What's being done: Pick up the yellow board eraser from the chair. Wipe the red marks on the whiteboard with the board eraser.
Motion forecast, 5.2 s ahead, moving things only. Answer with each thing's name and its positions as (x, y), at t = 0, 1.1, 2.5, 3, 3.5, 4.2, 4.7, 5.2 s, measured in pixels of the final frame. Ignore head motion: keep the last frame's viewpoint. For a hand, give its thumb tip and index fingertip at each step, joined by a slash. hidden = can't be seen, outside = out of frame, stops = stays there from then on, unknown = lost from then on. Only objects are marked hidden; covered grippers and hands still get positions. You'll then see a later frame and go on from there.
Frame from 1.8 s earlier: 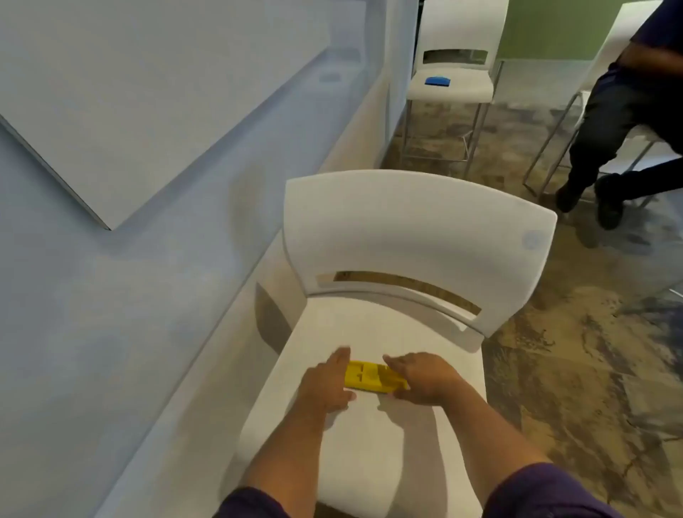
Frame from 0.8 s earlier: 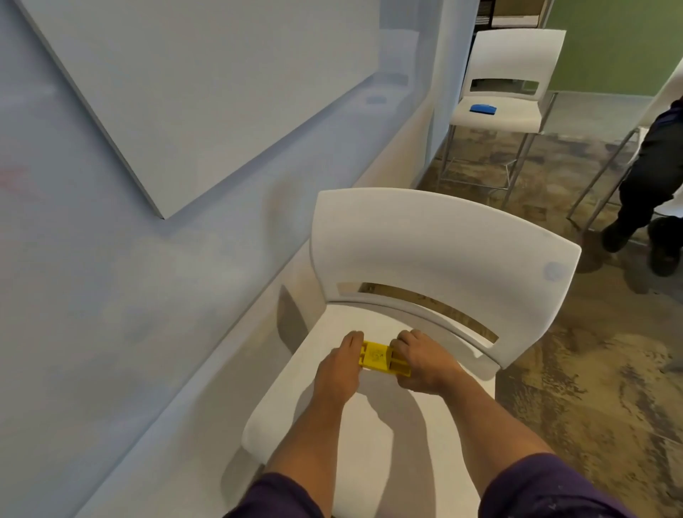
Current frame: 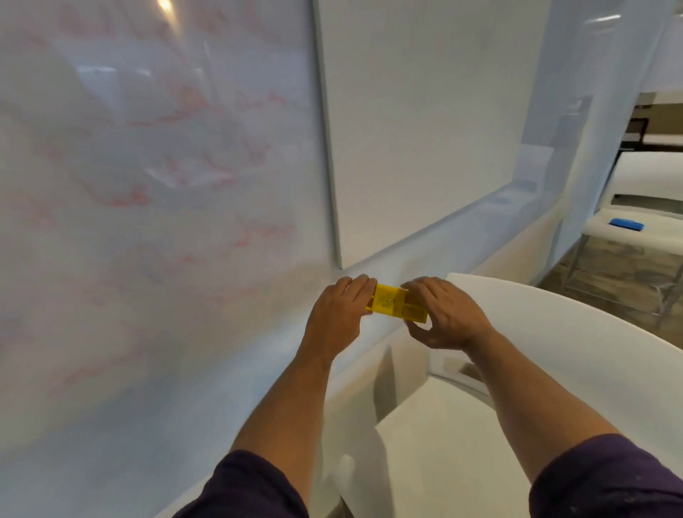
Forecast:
yellow board eraser: (398, 303) outside outside outside outside outside outside outside
left hand: (363, 318)/(366, 285) outside unknown
right hand: (408, 323)/(405, 287) outside outside outside outside outside outside outside

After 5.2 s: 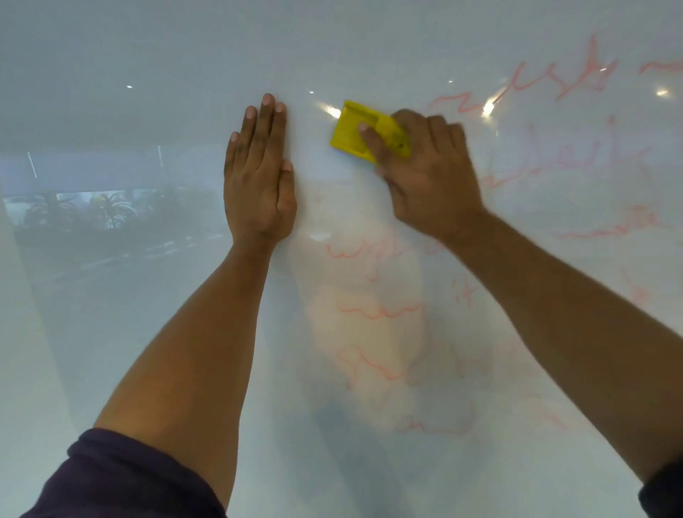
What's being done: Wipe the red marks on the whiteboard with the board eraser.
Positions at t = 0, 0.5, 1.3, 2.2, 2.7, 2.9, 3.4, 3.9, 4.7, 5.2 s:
yellow board eraser: (376, 138) (366, 198) (438, 107) (587, 52) (498, 160) (545, 113) (591, 90) (620, 80) outside outside
left hand: (277, 159)/(267, 106) (280, 159)/(269, 107) (308, 154)/(286, 99) (428, 116)/(427, 50) (426, 117)/(427, 53) (428, 114)/(426, 58) (459, 116)/(455, 53) (527, 105)/(540, 38) (556, 86)/(559, 14) (611, 81)/(623, 7)
right hand: (388, 164)/(371, 128) (403, 183)/(368, 159) (450, 145)/(442, 96) (588, 88)/(618, 31) (531, 162)/(509, 133) (536, 155)/(533, 112) (601, 116)/(610, 62) (636, 109)/(649, 55) (672, 85)/outside outside

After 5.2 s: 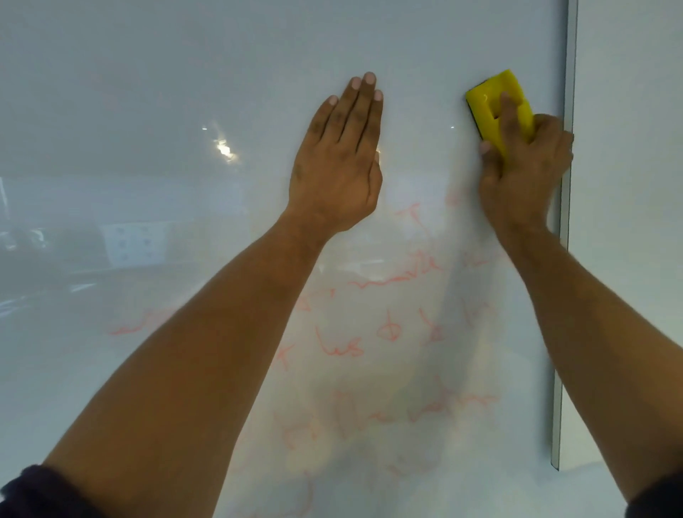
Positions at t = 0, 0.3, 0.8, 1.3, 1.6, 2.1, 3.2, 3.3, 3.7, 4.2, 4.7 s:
yellow board eraser: (504, 115) (516, 125) (525, 128) (486, 156) (431, 99) (498, 129) (486, 195) (471, 204) (430, 247) (429, 270) (530, 265)
left hand: (370, 147)/(368, 85) (370, 148)/(367, 89) (406, 157)/(420, 102) (382, 157)/(383, 96) (376, 156)/(376, 92) (355, 170)/(359, 109) (371, 196)/(369, 141) (371, 198)/(370, 143) (380, 215)/(382, 163) (368, 215)/(390, 167) (391, 225)/(403, 174)
right hand: (491, 140)/(511, 95) (492, 151)/(516, 109) (509, 154)/(532, 111) (476, 182)/(490, 143) (435, 126)/(447, 80) (466, 168)/(482, 124) (474, 219)/(487, 180) (450, 240)/(459, 202) (443, 261)/(441, 227) (432, 296)/(420, 264) (505, 280)/(528, 246)

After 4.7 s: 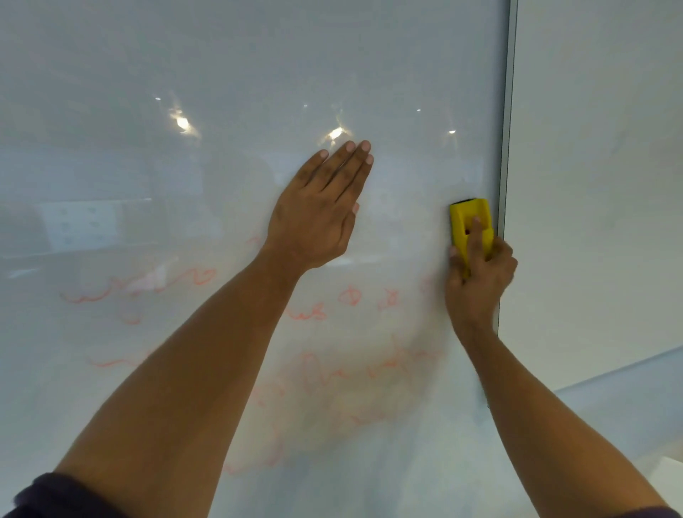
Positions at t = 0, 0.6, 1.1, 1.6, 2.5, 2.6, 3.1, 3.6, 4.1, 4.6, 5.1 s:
yellow board eraser: (473, 235) (435, 234) (368, 226) (257, 278) (192, 266) (213, 229) (161, 280) (99, 316) (124, 254) (102, 342) (139, 306)
left hand: (351, 197)/(361, 149) (331, 186)/(344, 140) (247, 185)/(257, 135) (187, 194)/(194, 139) (109, 197)/(111, 139) (102, 198)/(100, 140) (61, 204)/(55, 144) (35, 209)/(25, 146) (2, 228)/outside outside (2, 293)/outside
right hand: (452, 249)/(471, 218) (401, 254)/(417, 221) (352, 248)/(362, 211) (292, 277)/(266, 241) (229, 277)/(181, 247) (224, 271)/(192, 228) (206, 290)/(151, 261) (158, 309)/(91, 296) (164, 286)/(99, 251) (162, 320)/(94, 312) (165, 338)/(112, 313)

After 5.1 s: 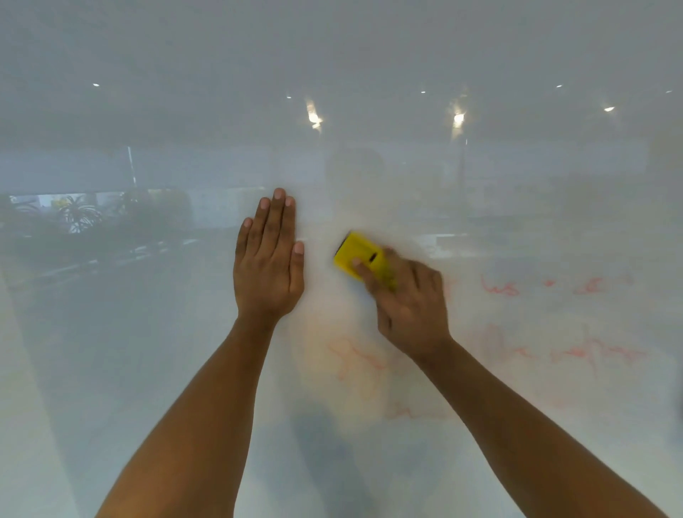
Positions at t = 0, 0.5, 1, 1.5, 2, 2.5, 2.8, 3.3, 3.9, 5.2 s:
yellow board eraser: (367, 262) (381, 277) (406, 307) (461, 285) (525, 289) (570, 282) (639, 285) (599, 310) (582, 370) (585, 354)
left hand: (289, 241)/(277, 198) (296, 263)/(278, 223) (313, 270)/(298, 229) (374, 265)/(370, 221) (433, 254)/(431, 209) (468, 254)/(474, 210) (525, 257)/(539, 215) (546, 266)/(563, 229) (593, 286)/(625, 250) (527, 284)/(559, 261)
right hand: (381, 290)/(352, 264) (399, 300)/(374, 277) (436, 318)/(403, 298) (468, 312)/(460, 282) (520, 311)/(525, 278) (573, 301)/(577, 268) (615, 299)/(638, 267) (606, 324)/(620, 293) (591, 387)/(599, 355) (553, 366)/(593, 339)

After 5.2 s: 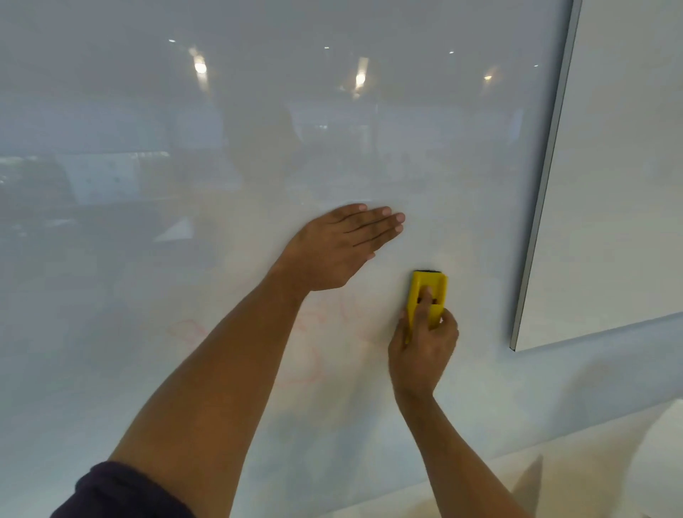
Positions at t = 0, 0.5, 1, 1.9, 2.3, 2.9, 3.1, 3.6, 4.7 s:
yellow board eraser: (426, 302) (329, 315) (307, 311) (261, 301) (216, 332) (194, 356) (218, 319) (249, 359) (311, 364)
left hand: (370, 243)/(396, 218) (294, 235)/(316, 200) (257, 238)/(269, 197) (179, 248)/(175, 202) (157, 254)/(150, 207) (151, 263)/(144, 215) (150, 268)/(140, 221) (174, 313)/(144, 275) (202, 349)/(210, 307)
right hand: (403, 316)/(431, 288) (347, 323)/(341, 292) (316, 334)/(302, 304) (275, 332)/(237, 309) (248, 340)/(214, 318) (233, 351)/(194, 331) (240, 345)/(215, 314) (287, 363)/(256, 337) (339, 375)/(328, 345)

